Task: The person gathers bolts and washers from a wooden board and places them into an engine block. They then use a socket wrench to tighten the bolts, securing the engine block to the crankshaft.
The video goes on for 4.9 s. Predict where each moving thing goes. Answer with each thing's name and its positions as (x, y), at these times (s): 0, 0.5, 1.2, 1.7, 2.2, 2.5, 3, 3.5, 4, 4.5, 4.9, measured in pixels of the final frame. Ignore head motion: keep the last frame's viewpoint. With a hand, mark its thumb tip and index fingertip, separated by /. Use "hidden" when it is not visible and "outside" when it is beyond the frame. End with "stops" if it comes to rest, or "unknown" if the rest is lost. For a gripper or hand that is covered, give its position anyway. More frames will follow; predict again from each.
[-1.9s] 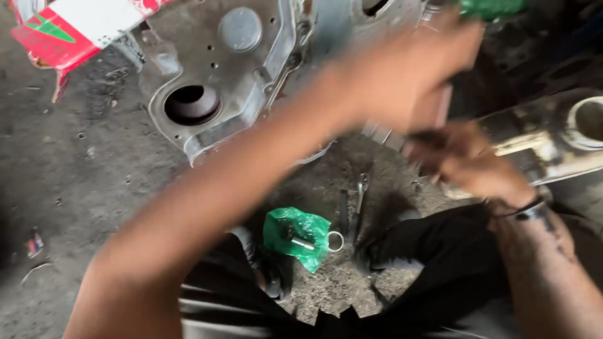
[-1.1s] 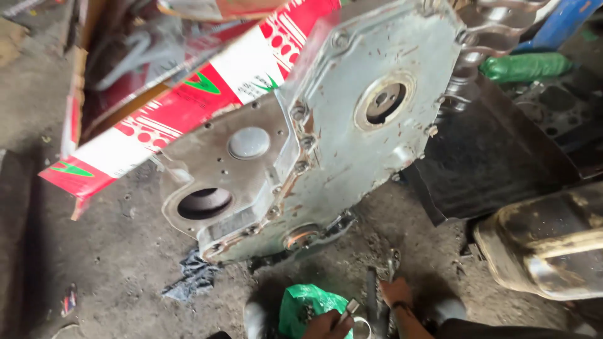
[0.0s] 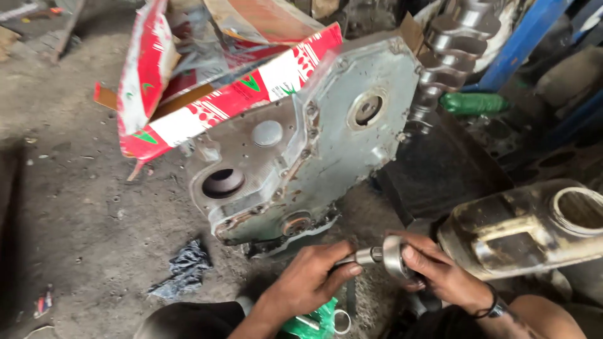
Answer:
ratchet wrench with black grip: (411, 281) (464, 270) (523, 110) (491, 106) (433, 153) (561, 56) (467, 141) (575, 70) (471, 156) (571, 60) (563, 71)
steel extension bar with socket: (353, 259) (375, 271) (459, 89) (449, 92) (448, 85) (449, 91) stops
left hand: (359, 268)/(350, 263) (387, 285)/(379, 279) (337, 238)/(335, 216) (334, 250)/(330, 230) (341, 252)/(339, 233) (332, 251)/(331, 235) (336, 258)/(334, 238) (332, 260)/(331, 240) stops
right hand: (407, 247)/(383, 240) (422, 283)/(396, 245) (474, 115)/(502, 105) (464, 117)/(490, 105) (478, 98)/(487, 110) (502, 117)/(487, 102) (471, 115)/(485, 105) (504, 126)/(502, 101) (478, 122)/(485, 115) (515, 112)/(515, 102) (495, 123)/(503, 99)

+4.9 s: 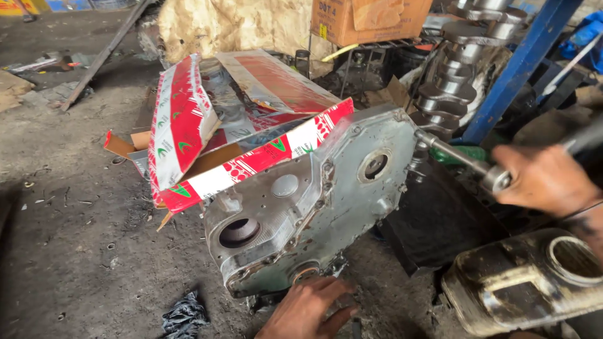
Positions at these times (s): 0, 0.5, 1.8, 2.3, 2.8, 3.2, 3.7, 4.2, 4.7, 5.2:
ratchet wrench with black grip: (553, 155) (542, 176) hidden (563, 130) (550, 131) (543, 158) (433, 235) (552, 134) (547, 143) (522, 184)
steel extension bar with socket: (452, 153) (452, 153) hidden (434, 157) stops

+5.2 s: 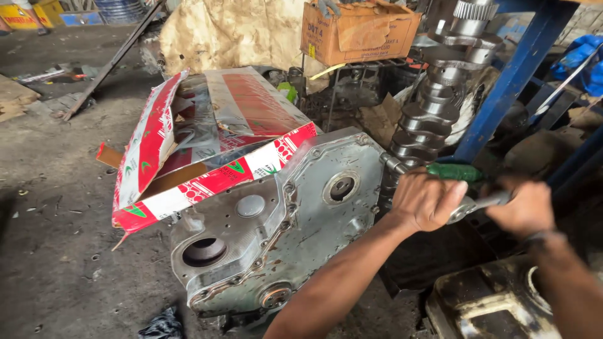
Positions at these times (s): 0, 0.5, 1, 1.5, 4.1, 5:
ratchet wrench with black grip: (490, 201) (418, 250) (513, 167) (506, 182) (481, 193) (488, 186)
steel extension bar with socket: (407, 173) (406, 171) (405, 176) (406, 184) (411, 186) (399, 186)
left hand: (462, 188)/(451, 200) (466, 174)/(486, 151) (462, 192)/(469, 186) (489, 228)/(457, 209) outside outside/(316, 334)
right hand: (483, 200)/(493, 191) (373, 273)/(375, 284) (522, 146)/(539, 134) (507, 156)/(531, 151) (467, 172)/(487, 151) (438, 225)/(438, 193)

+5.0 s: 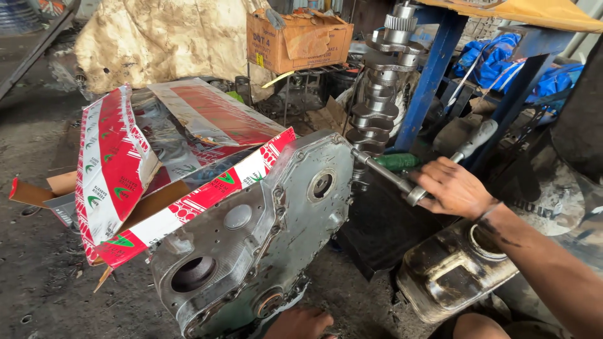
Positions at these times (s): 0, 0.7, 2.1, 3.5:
ratchet wrench with black grip: (454, 160) (391, 232) (395, 222) (396, 227)
steel extension bar with socket: (382, 171) (385, 170) (405, 167) (397, 168)
left hand: (334, 333)/(323, 326) (329, 325)/(320, 311) (379, 264)/(364, 266) (383, 277)/(378, 274)
right hand: (419, 199)/(416, 172) (408, 179)/(419, 186) (434, 202)/(427, 167) (424, 206)/(416, 175)

